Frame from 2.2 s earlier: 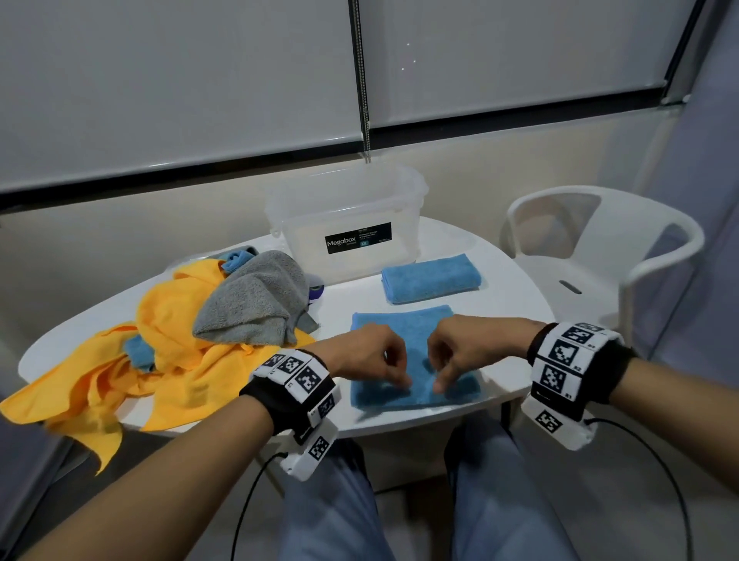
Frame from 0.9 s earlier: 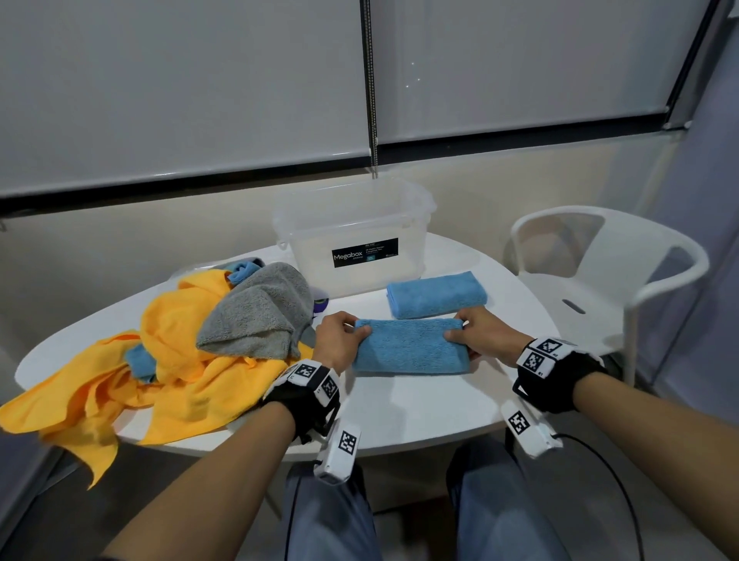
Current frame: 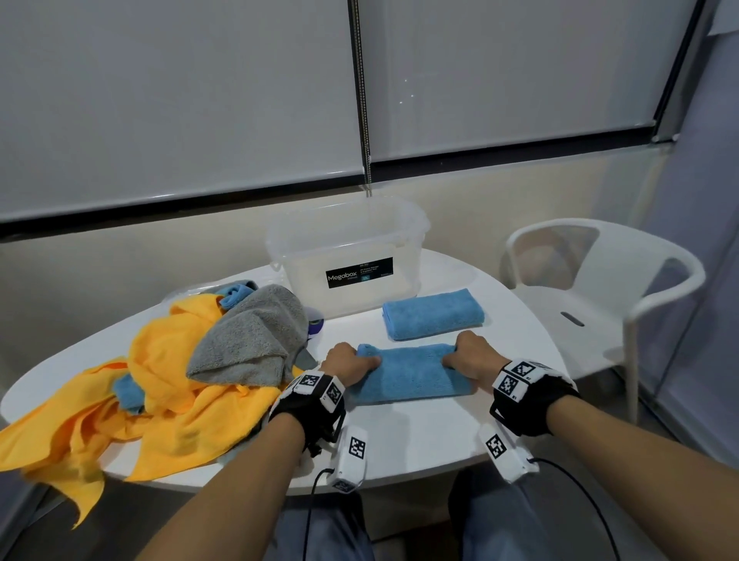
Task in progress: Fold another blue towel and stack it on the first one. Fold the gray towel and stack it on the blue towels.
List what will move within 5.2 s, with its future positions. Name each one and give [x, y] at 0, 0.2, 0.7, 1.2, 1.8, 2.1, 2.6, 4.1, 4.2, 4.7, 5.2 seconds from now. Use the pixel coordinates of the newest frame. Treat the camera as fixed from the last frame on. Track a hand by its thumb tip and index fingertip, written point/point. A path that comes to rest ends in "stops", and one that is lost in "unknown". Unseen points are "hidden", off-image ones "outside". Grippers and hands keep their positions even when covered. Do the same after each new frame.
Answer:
blue towel: [412, 372] [414, 341] [438, 280] [448, 274] [404, 293] stops
gray towel: [252, 338] [252, 338] [252, 338] [252, 338] [252, 338] [252, 338] [264, 336] [353, 272] [353, 270] [332, 297] [332, 302]
left hand: [381, 355]/[361, 364] [374, 326]/[372, 328] [390, 291]/[384, 289] [415, 297]/[412, 297] [370, 290]/[370, 292] [263, 310]/[265, 296] [235, 344]/[238, 340] [303, 265]/[296, 274] [308, 269]/[308, 297] [311, 222]/[308, 207] [323, 222]/[323, 207]
right hand: [445, 360]/[455, 354] [452, 327]/[459, 319] [463, 278]/[477, 285] [453, 282]/[461, 274] [439, 280]/[447, 287] [352, 281]/[368, 289] [298, 306]/[313, 312] [322, 219]/[314, 220] [324, 214]/[310, 214] [342, 208]/[357, 221] [337, 226]/[337, 214]

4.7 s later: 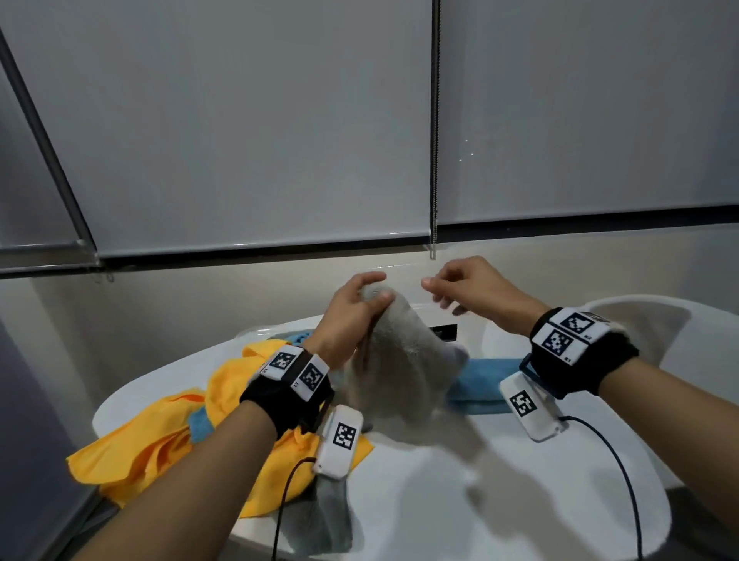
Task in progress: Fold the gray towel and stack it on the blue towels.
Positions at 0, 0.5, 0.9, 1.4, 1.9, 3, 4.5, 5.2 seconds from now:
gray towel: [401, 364] [404, 373] [408, 349] [424, 339] [477, 361] [502, 516] [486, 490] [499, 492]
left hand: [390, 291]/[388, 276] [404, 296]/[406, 282] [403, 290]/[399, 270] [375, 306]/[363, 293] [355, 286]/[350, 285] [382, 465]/[385, 466] [364, 430]/[361, 428] [406, 407]/[401, 394]
right hand: [420, 282]/[432, 293] [417, 301]/[417, 288] [414, 281]/[415, 276] [484, 264]/[493, 273] [557, 266]/[563, 266] [609, 474]/[609, 475] [582, 435]/[591, 448] [581, 461]/[606, 466]

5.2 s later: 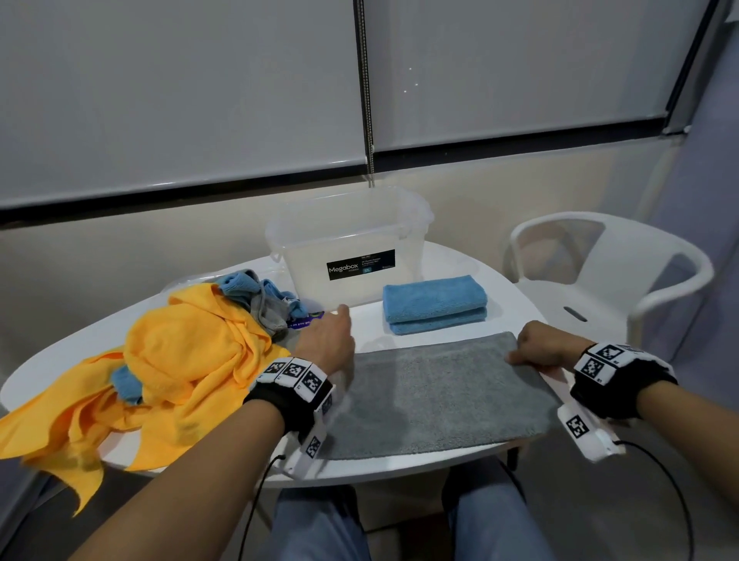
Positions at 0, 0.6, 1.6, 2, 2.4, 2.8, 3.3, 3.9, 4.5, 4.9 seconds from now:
gray towel: [436, 396] [410, 372] [358, 235] [333, 269] [363, 336] [373, 402] [376, 386] stops
left hand: [346, 333]/[342, 322] [398, 263]/[405, 240] [231, 79]/[240, 70] [238, 133]/[244, 135] [292, 344]/[306, 330] [305, 382]/[308, 374] [317, 351]/[316, 343] [310, 345]/[308, 342] [311, 342]/[307, 338] [349, 370]/[344, 370]
right hand: [507, 358]/[526, 359] [409, 281]/[417, 253] [419, 51]/[413, 62] [394, 119]/[393, 124] [414, 283]/[410, 286] [412, 351]/[414, 358] [397, 341]/[405, 341] [397, 333]/[409, 340] [397, 338]/[413, 342] [394, 378]/[406, 371]

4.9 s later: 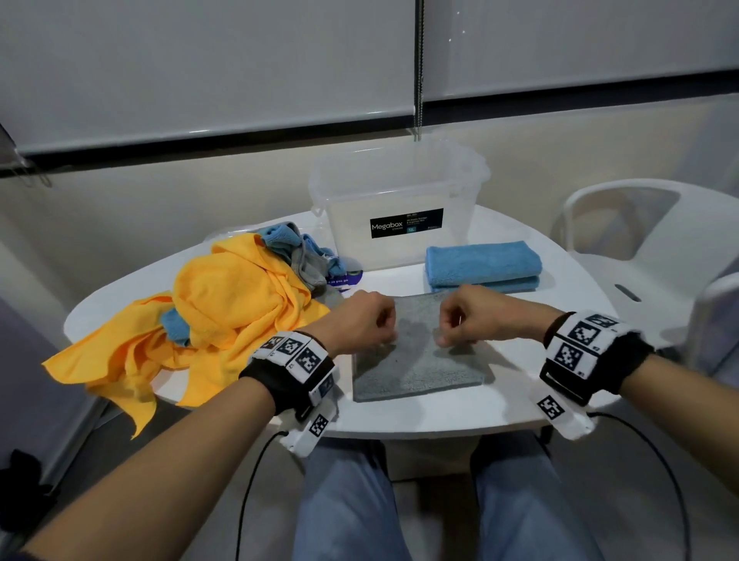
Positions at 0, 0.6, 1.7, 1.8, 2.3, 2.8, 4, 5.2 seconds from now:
gray towel: [417, 349] [410, 341] [415, 328] [415, 329] [414, 329] [411, 326] [471, 266] [492, 248]
left hand: [391, 331]/[386, 330] [370, 382]/[367, 373] [367, 308]/[358, 314] [367, 308]/[359, 313] [359, 306]/[360, 311] [362, 301]/[361, 304] [428, 269]/[412, 247] [481, 248]/[478, 243]
right hand: [439, 343]/[452, 336] [457, 360]/[467, 359] [449, 306]/[461, 315] [450, 307]/[461, 314] [456, 313]/[459, 314] [456, 315]/[454, 314] [508, 238]/[519, 237] [513, 230]/[511, 222]

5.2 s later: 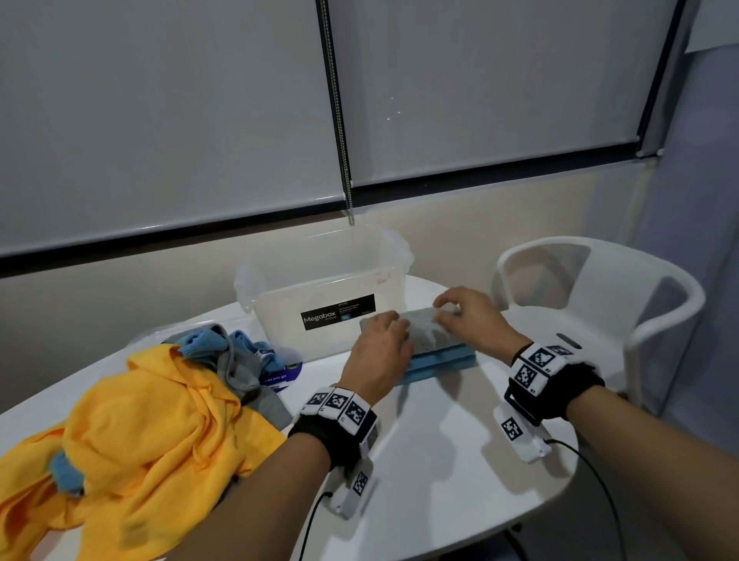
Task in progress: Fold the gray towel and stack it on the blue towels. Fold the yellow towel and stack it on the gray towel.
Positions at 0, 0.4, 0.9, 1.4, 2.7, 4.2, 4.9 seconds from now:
gray towel: [423, 331] [414, 333] [410, 340] [439, 400] stops
yellow towel: [148, 426] [148, 426] [148, 426] [148, 426] [105, 420] [315, 249] [374, 392]
left hand: [409, 335]/[407, 328] [396, 352]/[394, 353] [393, 351]/[393, 337] [194, 367]/[196, 376] [91, 303]/[106, 280] [76, 123]/[85, 126] [211, 366]/[221, 368]
right hand: [438, 313]/[436, 304] [442, 335]/[435, 330] [442, 340]/[447, 349] [300, 357]/[305, 366] [129, 301]/[120, 272] [498, 83]/[501, 105] [504, 291]/[496, 303]

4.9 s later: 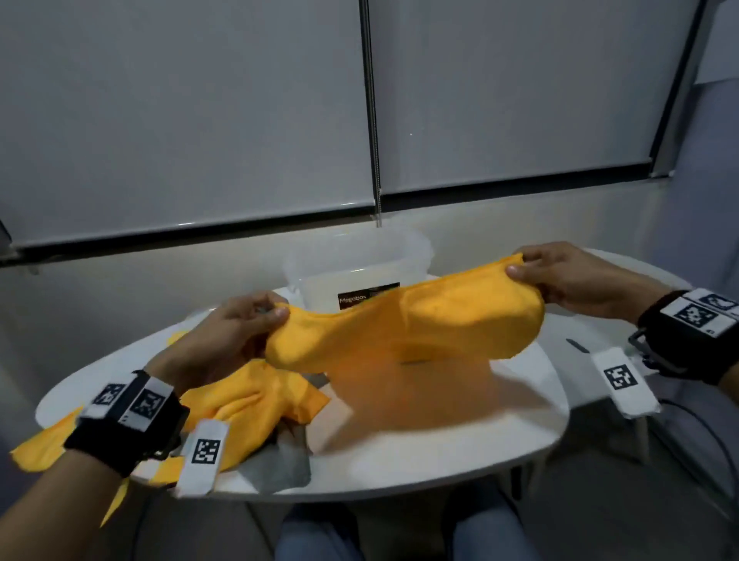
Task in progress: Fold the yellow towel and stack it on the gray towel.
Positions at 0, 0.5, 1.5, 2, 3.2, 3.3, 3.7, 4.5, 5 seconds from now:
yellow towel: [410, 324] [416, 423] [410, 404] [412, 401] [382, 351] [376, 336] [364, 304] [345, 278] [331, 286]
left hand: [288, 310]/[293, 314] [311, 400]/[310, 407] [312, 368]/[310, 370] [312, 371]/[307, 359] [375, 254]/[379, 248] [355, 243]/[358, 239] [310, 223]/[313, 219] [271, 185]/[261, 185] [256, 181]/[263, 178]
right hand: [508, 270]/[501, 280] [503, 382]/[505, 390] [489, 354]/[499, 361] [477, 354]/[499, 363] [427, 307]/[433, 295] [434, 291]/[438, 284] [418, 226]/[421, 225] [401, 169]/[403, 169] [395, 167]/[395, 170]

